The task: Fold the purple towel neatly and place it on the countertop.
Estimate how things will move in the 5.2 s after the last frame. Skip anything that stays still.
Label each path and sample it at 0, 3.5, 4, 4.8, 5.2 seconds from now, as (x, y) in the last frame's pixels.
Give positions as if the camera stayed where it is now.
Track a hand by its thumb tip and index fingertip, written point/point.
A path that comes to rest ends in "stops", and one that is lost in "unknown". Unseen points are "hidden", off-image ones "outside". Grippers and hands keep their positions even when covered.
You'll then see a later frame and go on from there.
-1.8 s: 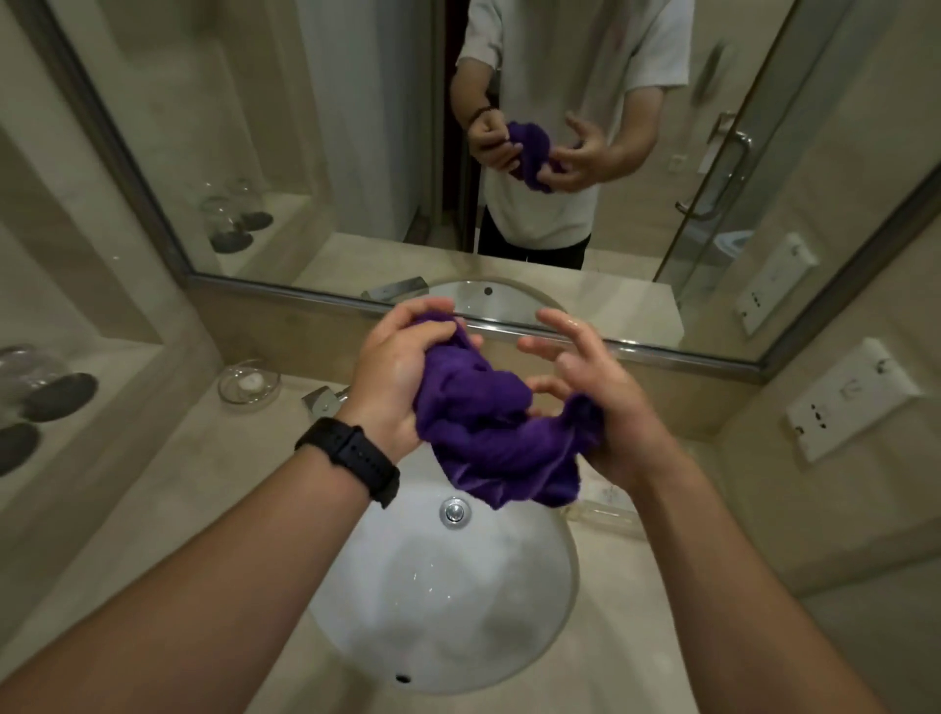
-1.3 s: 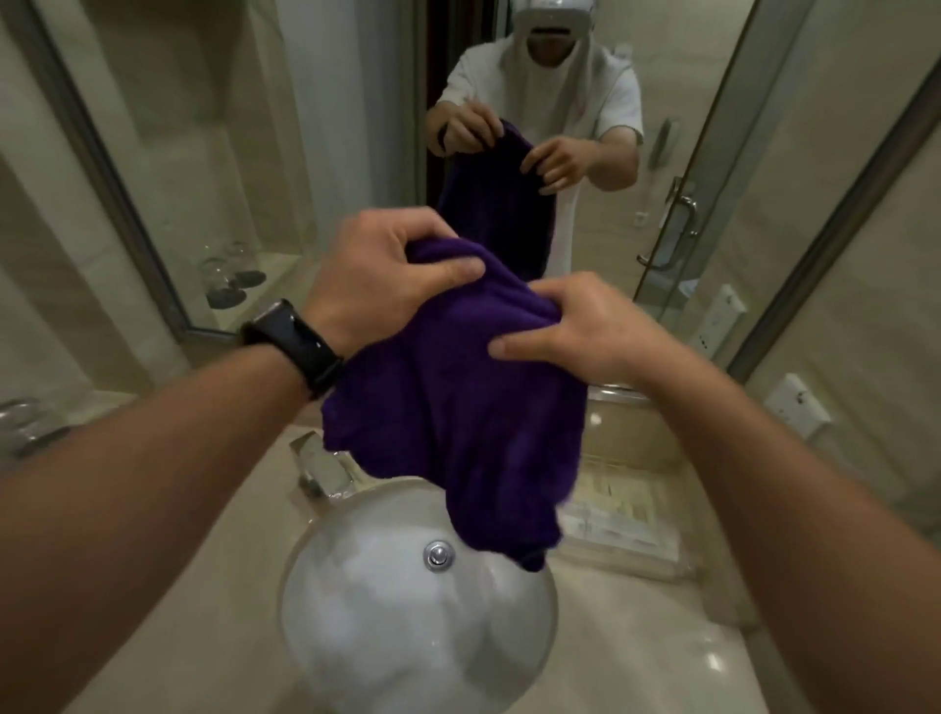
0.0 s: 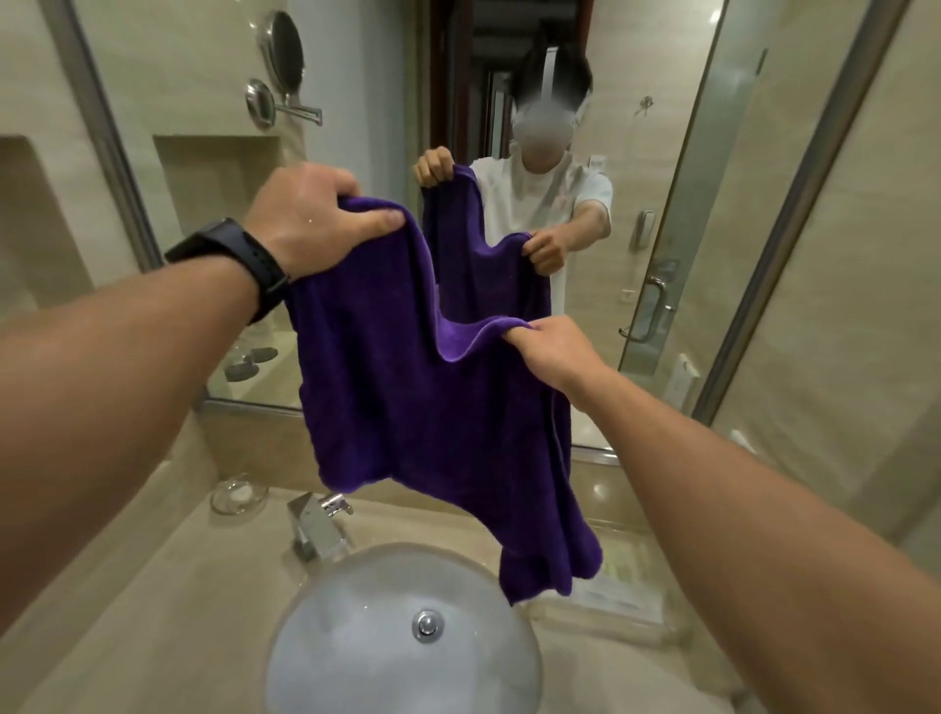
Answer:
purple towel: (434, 405) (425, 459) (473, 423) (458, 440) (474, 392)
left hand: (404, 209)/(354, 228) (315, 412)/(334, 428) (326, 308)/(336, 322) (330, 352)/(374, 333) (344, 271)/(355, 285)
right hand: (502, 328)/(514, 356) (525, 333)/(520, 337) (572, 327)/(576, 326) (592, 282)/(575, 267) (594, 244)/(592, 243)

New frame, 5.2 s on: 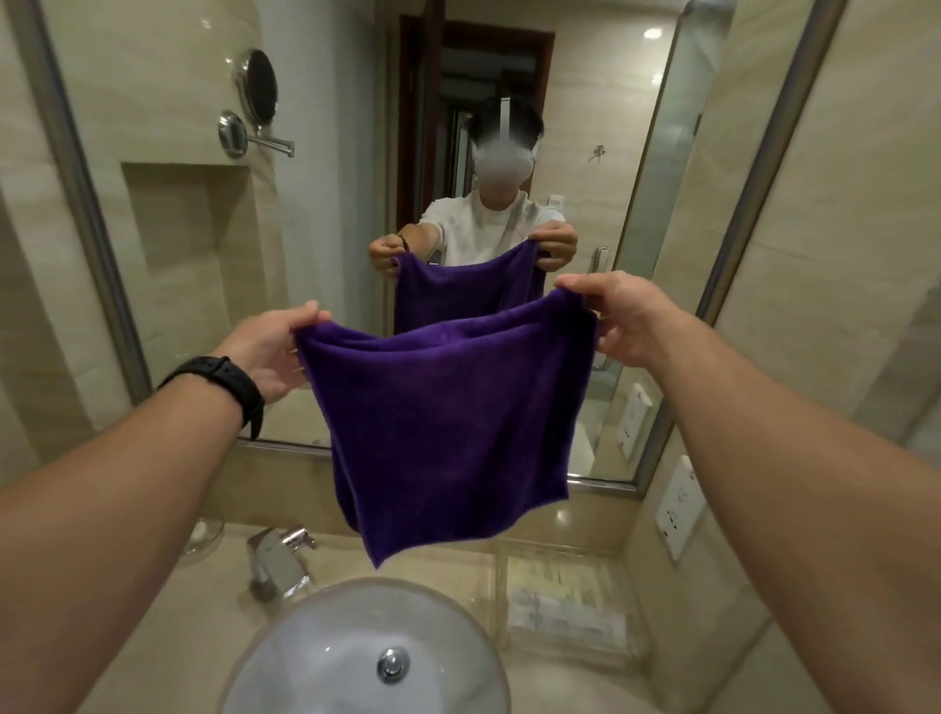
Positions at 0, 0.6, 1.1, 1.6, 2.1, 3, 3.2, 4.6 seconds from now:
purple towel: (448, 424) (473, 454) (493, 387) (509, 401) (510, 427) (569, 562) (567, 599) outside
left hand: (323, 307)/(334, 320) (331, 354)/(345, 322) (345, 277)/(353, 255) (365, 256)/(375, 259) (386, 308)/(403, 305) (452, 440)/(464, 445) (451, 476)/(465, 483) outside
right hand: (558, 289)/(556, 287) (609, 326)/(604, 307) (650, 310)/(654, 292) (668, 292)/(683, 295) (657, 351)/(660, 341) (738, 500)/(729, 503) (759, 561)/(742, 566) outside

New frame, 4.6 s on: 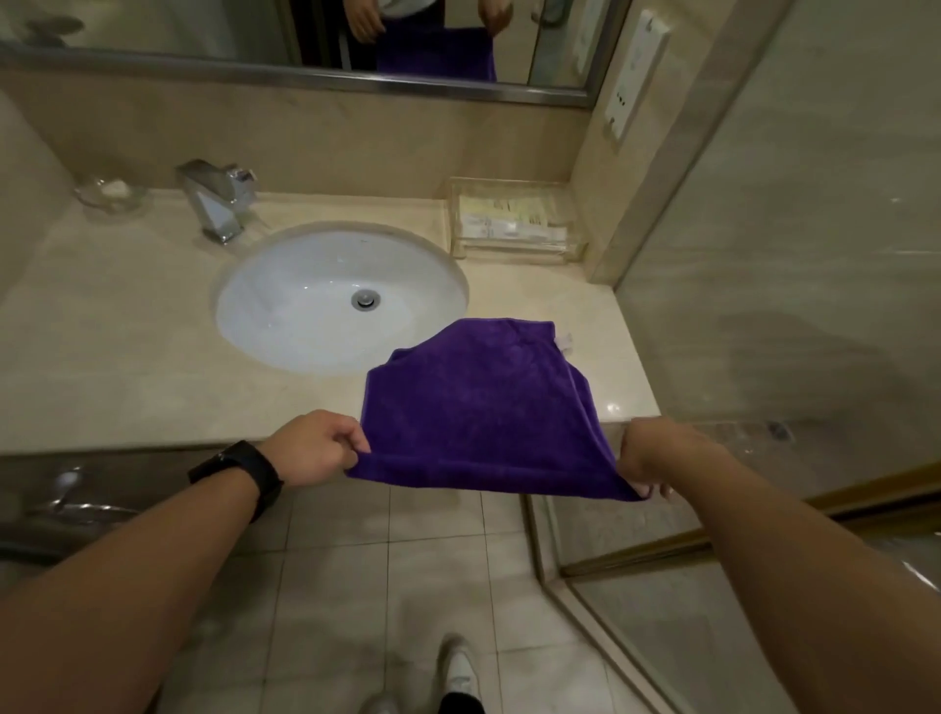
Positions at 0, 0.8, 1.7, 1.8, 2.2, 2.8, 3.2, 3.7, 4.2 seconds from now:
purple towel: (488, 412) (477, 366) (496, 369) (484, 366) (522, 363) (532, 368) (563, 397) (567, 424) (558, 401)
left hand: (348, 460)/(363, 461) (369, 313)/(383, 308) (497, 372)/(498, 357) (528, 415)/(527, 374) (546, 429)/(561, 400) (552, 447)/(568, 406) (548, 426)/(537, 402) (582, 493)/(554, 456) (548, 453)/(521, 417)
right hand: (642, 482)/(640, 481) (573, 319)/(563, 317) (536, 343)/(555, 344) (540, 344)/(556, 339) (595, 356)/(594, 357) (600, 385)/(594, 379) (605, 430)/(602, 419) (618, 443)/(605, 447) (623, 428)/(628, 408)

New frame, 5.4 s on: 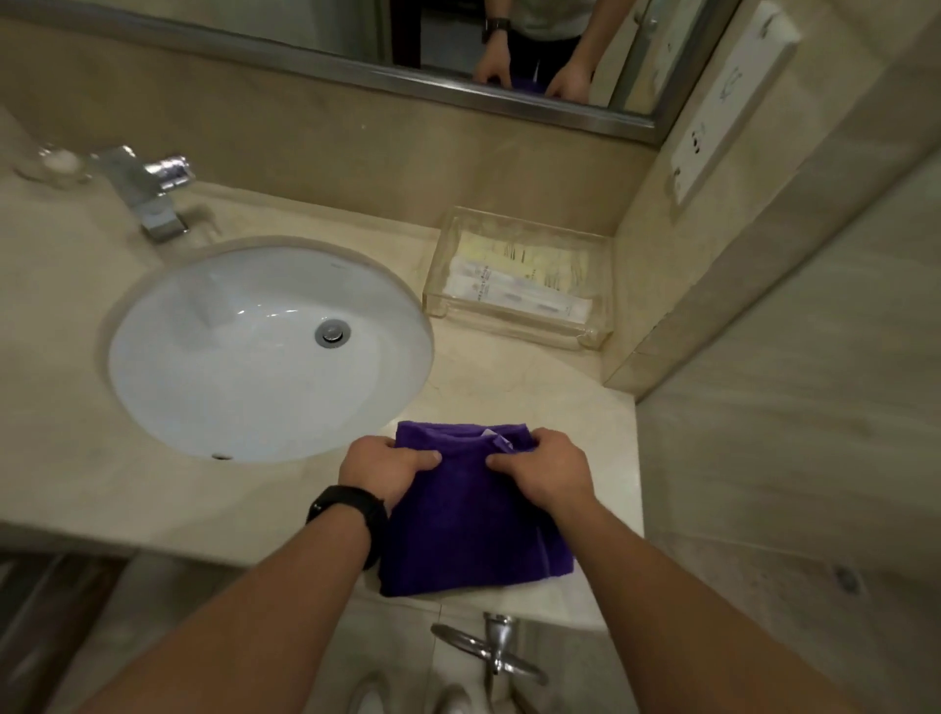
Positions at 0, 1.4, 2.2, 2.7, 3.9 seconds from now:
purple towel: (470, 508) (471, 302) (518, 242) (507, 260) (521, 265)
left hand: (442, 457)/(423, 455) (436, 297)/(464, 301) (483, 222)/(487, 213) (496, 228)/(502, 215) (476, 222)/(469, 220)
right hand: (488, 456)/(514, 449) (483, 249)/(481, 250) (569, 233)/(569, 229) (548, 243)/(549, 287) (565, 243)/(596, 229)

